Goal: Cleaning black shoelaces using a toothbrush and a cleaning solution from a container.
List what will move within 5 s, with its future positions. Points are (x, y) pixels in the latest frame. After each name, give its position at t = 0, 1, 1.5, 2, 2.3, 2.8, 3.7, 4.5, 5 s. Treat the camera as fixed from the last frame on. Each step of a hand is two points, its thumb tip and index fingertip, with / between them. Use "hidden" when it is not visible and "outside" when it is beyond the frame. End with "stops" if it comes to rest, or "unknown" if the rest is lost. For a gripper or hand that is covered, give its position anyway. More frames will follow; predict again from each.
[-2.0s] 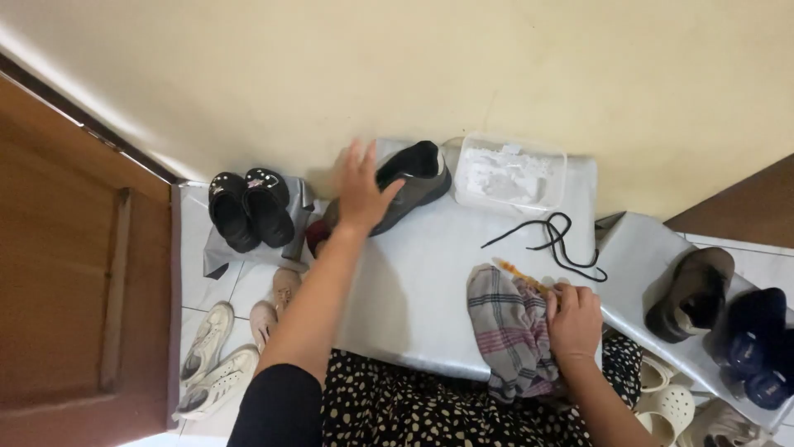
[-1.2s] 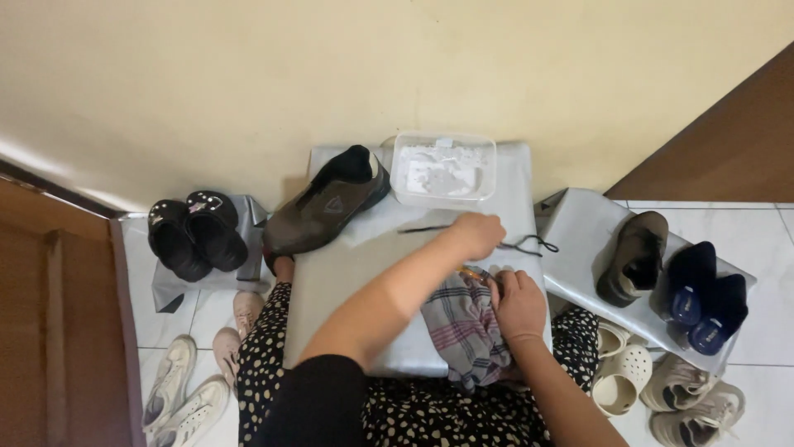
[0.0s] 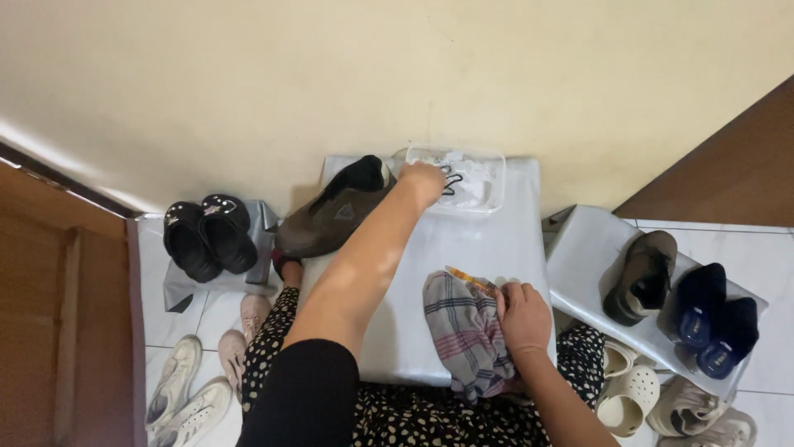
black shoelace: (448, 181) (449, 183) (456, 144) (452, 178) (456, 181) (461, 147) (461, 167) (454, 155) (454, 167)
left hand: (433, 185)/(431, 188) (442, 160)/(441, 165) (455, 119)/(457, 121) (427, 173)/(428, 181) (430, 181)/(432, 187) (465, 113)/(466, 118) (459, 118)/(463, 131) (447, 106)/(455, 109) (458, 101)/(469, 99)

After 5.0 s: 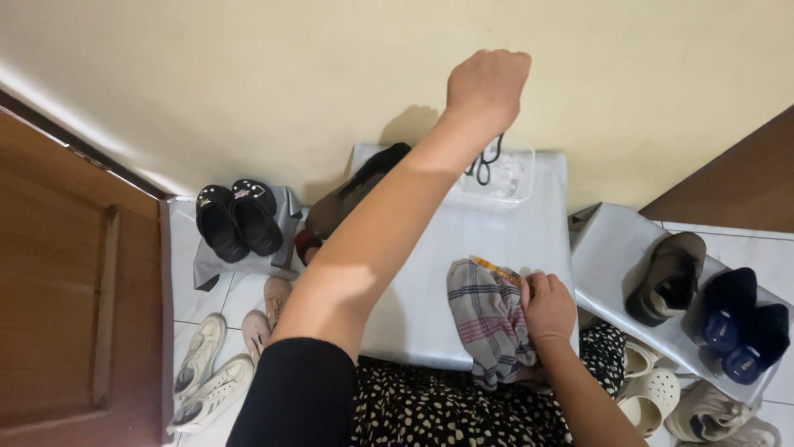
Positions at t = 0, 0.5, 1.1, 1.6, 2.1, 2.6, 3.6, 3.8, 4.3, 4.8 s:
black shoelace: (486, 154) (480, 210) (414, 250) (420, 266) stops
orange toothbrush: (500, 271) (562, 273) (494, 288) (459, 265) (429, 289) (448, 276) (409, 311) (461, 263) (426, 298) (422, 299)
left hand: (495, 86)/(507, 86) (455, 235)/(457, 233) (400, 297)/(397, 286) (395, 298)/(392, 297) (391, 299)/(391, 300) (381, 307)/(379, 308) stops
right hand: (523, 281)/(532, 283) (579, 288)/(588, 277) (502, 313)/(510, 292) (484, 302)/(467, 274) (457, 320)/(436, 295) (468, 307)/(456, 287) (440, 337)/(418, 320) (479, 302)/(465, 275) (464, 315)/(458, 290) (458, 318)/(445, 295)

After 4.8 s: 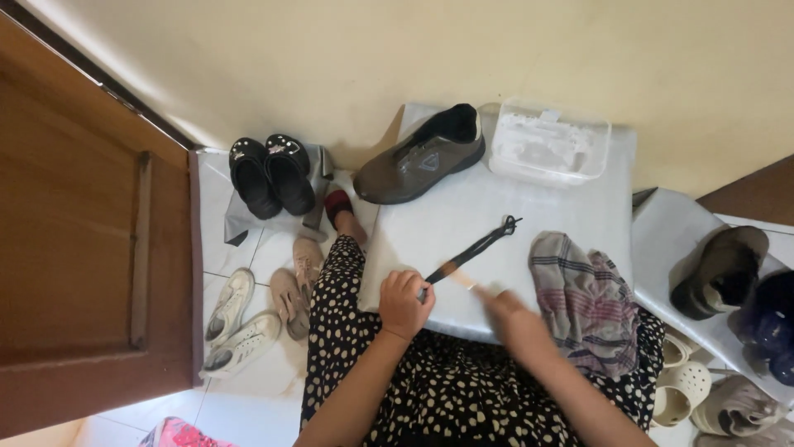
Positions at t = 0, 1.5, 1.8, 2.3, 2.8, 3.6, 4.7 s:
orange toothbrush: (468, 282) (460, 292) (467, 283) (476, 278) (514, 245) (495, 254) (513, 247)
right hand: (506, 305)/(493, 280) (485, 319)/(469, 304) (485, 310)/(477, 295) (498, 305)/(487, 281) (533, 288)/(520, 260) (509, 288)/(508, 269) (530, 291)/(521, 260)

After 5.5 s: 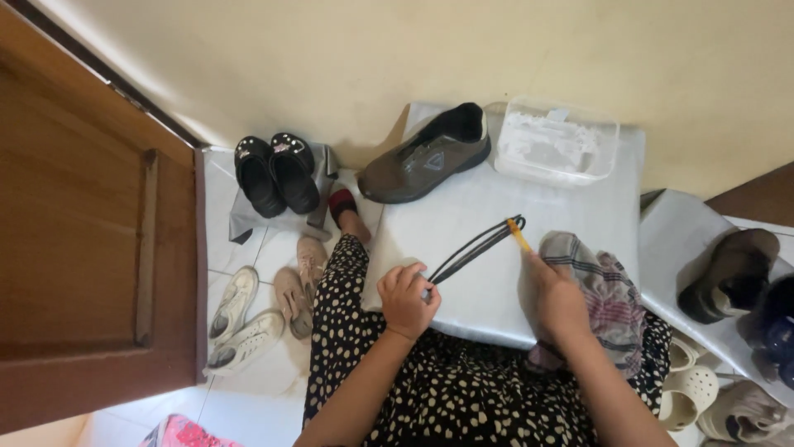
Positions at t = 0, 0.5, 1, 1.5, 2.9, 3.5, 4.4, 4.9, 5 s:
orange toothbrush: (524, 243) (499, 257) (466, 282) (459, 290) (517, 252) (472, 281) (454, 291) (475, 278) (500, 256)
right hand: (537, 279)/(530, 257) (516, 298)/(506, 280) (485, 325)/(471, 300) (485, 322)/(467, 294) (535, 293)/(527, 275) (494, 318)/(481, 299) (497, 330)/(465, 297) (500, 314)/(484, 289) (524, 302)/(513, 273)

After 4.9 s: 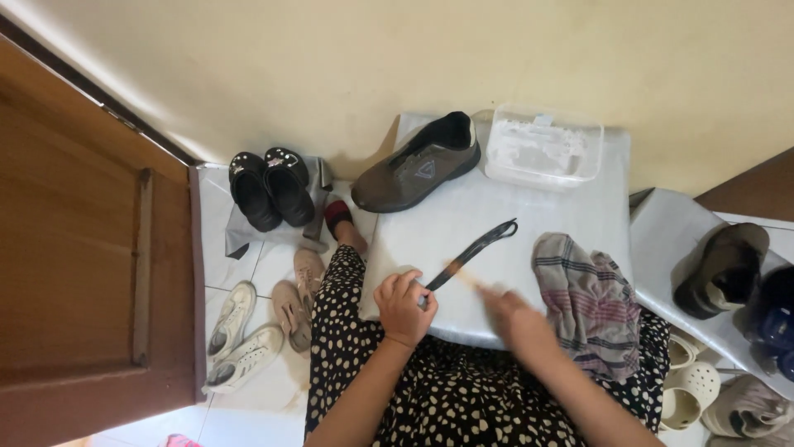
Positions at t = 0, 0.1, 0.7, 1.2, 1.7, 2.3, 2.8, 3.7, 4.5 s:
orange toothbrush: (470, 281) (495, 257) (459, 292) (471, 281) (496, 265) (521, 250) (487, 264) (479, 272) (508, 252)
right hand: (497, 315)/(479, 292) (520, 302)/(508, 274) (490, 328)/(473, 313) (496, 309)/(483, 294) (513, 287)/(510, 278) (538, 290)/(529, 267) (514, 302)/(505, 287) (505, 315)/(494, 294) (530, 294)/(520, 281)

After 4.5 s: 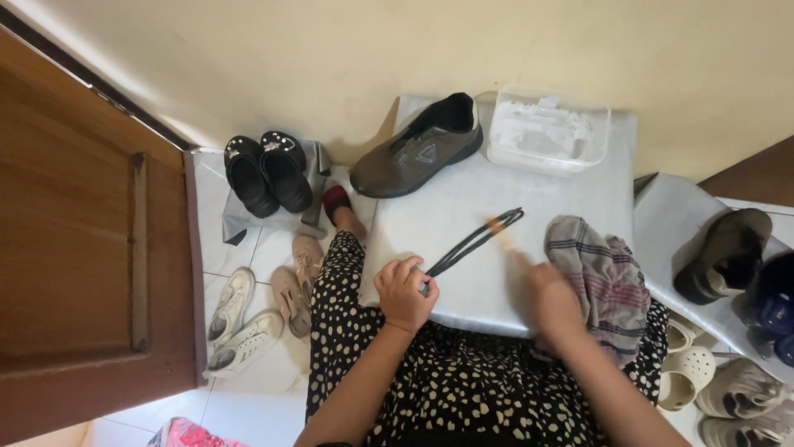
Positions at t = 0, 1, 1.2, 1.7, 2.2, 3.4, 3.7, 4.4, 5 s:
black shoelace: (471, 242) (473, 238) (473, 240) (472, 240) (472, 241) (473, 241) (475, 240) (468, 246) (456, 256)
orange toothbrush: (507, 243) (455, 284) (514, 235) (507, 239) (482, 258) (511, 237) (462, 279) (527, 235) (569, 229)
left hand: (427, 278)/(426, 281) (429, 280)/(426, 281) (429, 280)/(426, 282) (428, 280)/(426, 282) (429, 279)/(428, 282) (429, 281)/(427, 283) (427, 280)/(426, 283) (424, 283)/(422, 285) (410, 285)/(406, 292)
right hand: (530, 285)/(519, 272) (486, 316)/(468, 296) (535, 278)/(525, 256) (530, 283)/(521, 263) (513, 299)/(501, 286) (532, 282)/(519, 253) (488, 312)/(475, 291) (546, 271)/(532, 245) (579, 267)/(579, 235)

